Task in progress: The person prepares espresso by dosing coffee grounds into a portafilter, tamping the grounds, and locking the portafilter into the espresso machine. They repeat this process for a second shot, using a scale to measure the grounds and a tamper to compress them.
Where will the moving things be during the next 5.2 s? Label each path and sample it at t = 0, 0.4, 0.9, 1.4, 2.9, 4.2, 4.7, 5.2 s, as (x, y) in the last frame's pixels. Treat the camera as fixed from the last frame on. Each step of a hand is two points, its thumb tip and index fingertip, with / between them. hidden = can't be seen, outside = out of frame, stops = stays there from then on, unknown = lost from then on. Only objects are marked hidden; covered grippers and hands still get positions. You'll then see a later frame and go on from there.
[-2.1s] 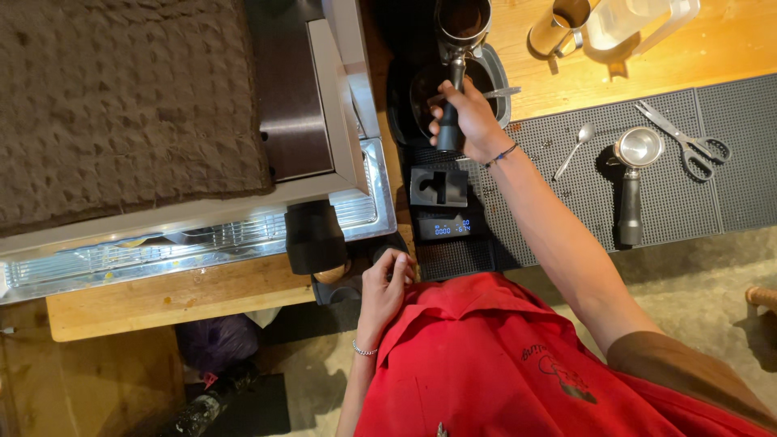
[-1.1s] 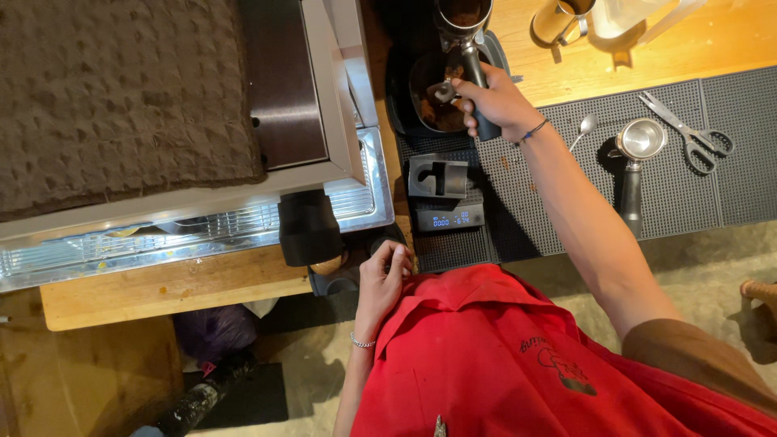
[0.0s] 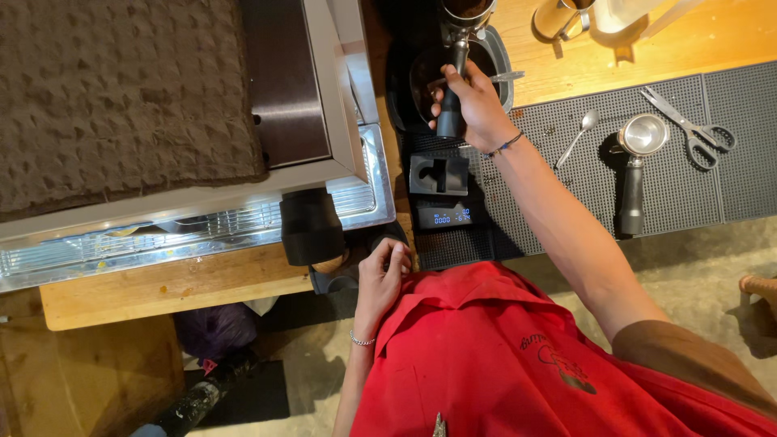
portafilter with black handle: (459, 51) (467, 53) (474, 42) (478, 51) (461, 177) stops
metal dosing ring: (467, 4) (467, 5) outside (466, 1) (430, 174) stops
large metal spoon: (488, 79) (488, 79) (488, 79) (488, 79) (488, 79) (459, 94) hidden hidden
left hand: (400, 245)/(408, 258) (400, 246)/(408, 258) (402, 240)/(409, 255) (406, 244)/(413, 259) (412, 238)/(424, 224) (456, 259)/(462, 252) stops
right hand: (446, 68)/(445, 75) (464, 62)/(459, 77) (476, 61)/(473, 77) (471, 75)/(477, 85) (492, 194)/(469, 181) (500, 77)/(506, 81) unknown

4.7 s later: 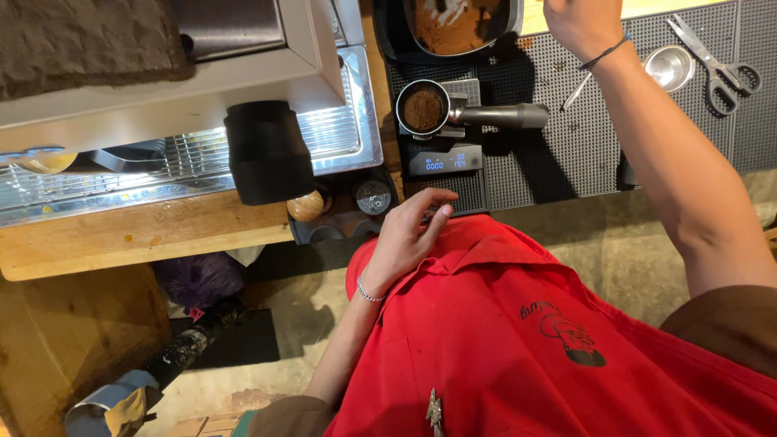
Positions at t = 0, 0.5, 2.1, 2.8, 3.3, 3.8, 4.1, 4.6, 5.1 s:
portafilter with black handle: (467, 114) (467, 114) (467, 114) (467, 114) (467, 114) (467, 114) (456, 117) (442, 210) (381, 260)
metal dosing ring: (422, 107) (422, 107) (422, 107) (422, 107) (422, 107) (422, 107) (420, 109) (419, 185) (377, 236)
large metal spoon: hidden hidden (507, 35) (485, 63) hidden hidden hidden hidden hidden
left hand: (448, 210)/(454, 201) (446, 209)/(452, 201) (440, 210)/(446, 200) (436, 213)/(442, 204) (437, 215)/(443, 205) (443, 221)/(448, 212) (429, 236)/(435, 222) (364, 269)/(371, 256) (316, 302)/(326, 289)

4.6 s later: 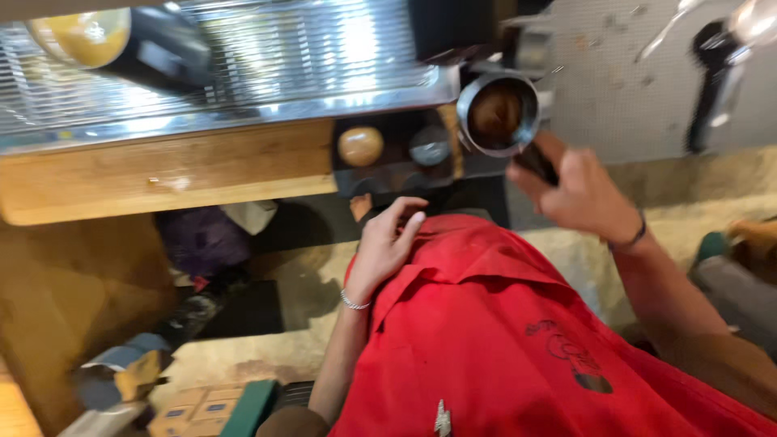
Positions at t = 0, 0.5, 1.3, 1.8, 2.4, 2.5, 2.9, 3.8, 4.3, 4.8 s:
portafilter with black handle: (520, 146) (418, 215) (417, 216) (413, 218) (403, 224) (400, 222) (395, 225) (397, 222) stops
metal dosing ring: (498, 114) (420, 187) (424, 185) (416, 193) (481, 155) stops
round black coffee distributor: (429, 146) (429, 146) (429, 146) (429, 146) (429, 146) (429, 146) (413, 202) (420, 190) (408, 198) (416, 137)
left hand: (418, 216)/(425, 202) (359, 253)/(369, 240) (438, 259)/(442, 246) (434, 241)/(430, 258) (430, 243)/(415, 259) (429, 244)/(414, 259) (426, 244)/(413, 263) (427, 245)/(416, 262) (425, 244)/(413, 262) (427, 243)/(410, 259)
right hand: (504, 174)/(521, 155) (428, 223)/(434, 220) (421, 220)/(426, 216) (408, 226)/(421, 178) (430, 159)/(459, 121) (412, 161)/(429, 116) (433, 214)/(396, 190) (427, 201)/(420, 176) (399, 221)/(391, 182) (402, 187)/(420, 146)

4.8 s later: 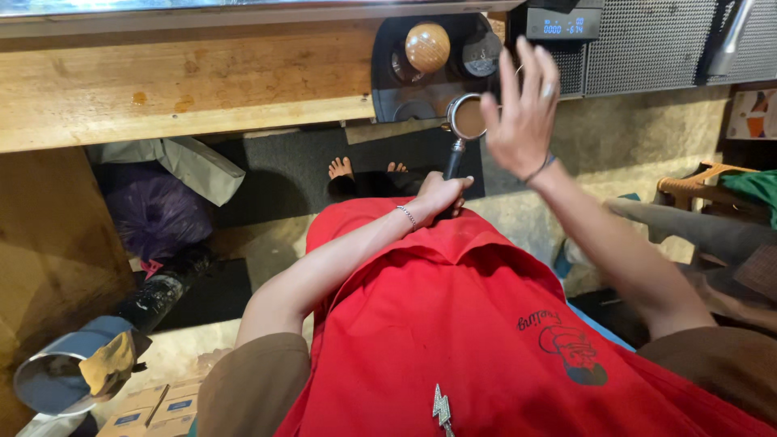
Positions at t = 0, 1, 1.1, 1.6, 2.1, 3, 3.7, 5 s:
portafilter with black handle: (459, 144) (459, 147) (459, 145) (458, 147) (458, 151) (461, 147) (467, 148) outside
tamper with wooden knob: (426, 49) (426, 49) (426, 49) (448, 81) (476, 109) (442, 67) (434, 48) (434, 48)
left hand: (472, 181)/(459, 197) (469, 185)/(461, 197) (469, 185)/(461, 198) (470, 180)/(454, 195) (468, 187)/(461, 201) (479, 180)/(467, 195) (468, 208)/(432, 149) (201, 184)/(178, 168)
right hand: (482, 102)/(501, 58) (473, 172)/(491, 159) (479, 150)/(495, 154) (445, 93)/(456, 90) (467, 118)/(484, 116) (462, 92)/(436, 67) (441, 178)/(443, 177) outside

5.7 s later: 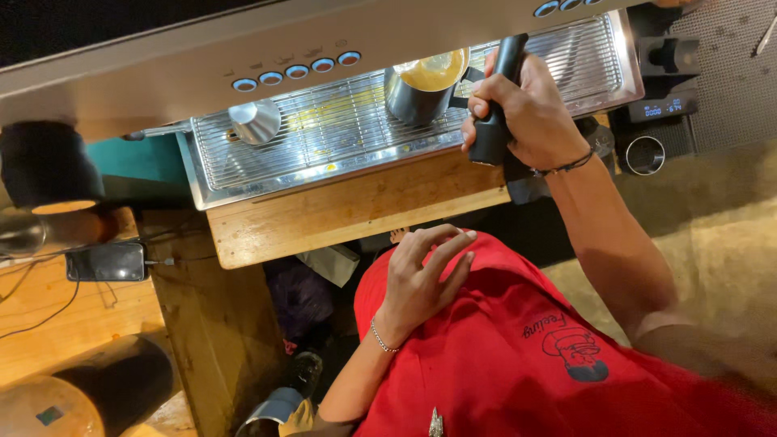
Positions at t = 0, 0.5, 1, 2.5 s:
steel pitcher with yellow contents: (424, 87) (424, 87) (441, 82) (469, 80)
left hand: (470, 251)/(472, 238) (456, 241)/(453, 220) (448, 135)/(408, 89) (672, 194)/(703, 149)
right hand: (475, 86)/(487, 76) (576, 20)/(481, 69) (497, 94)/(496, 86) outside

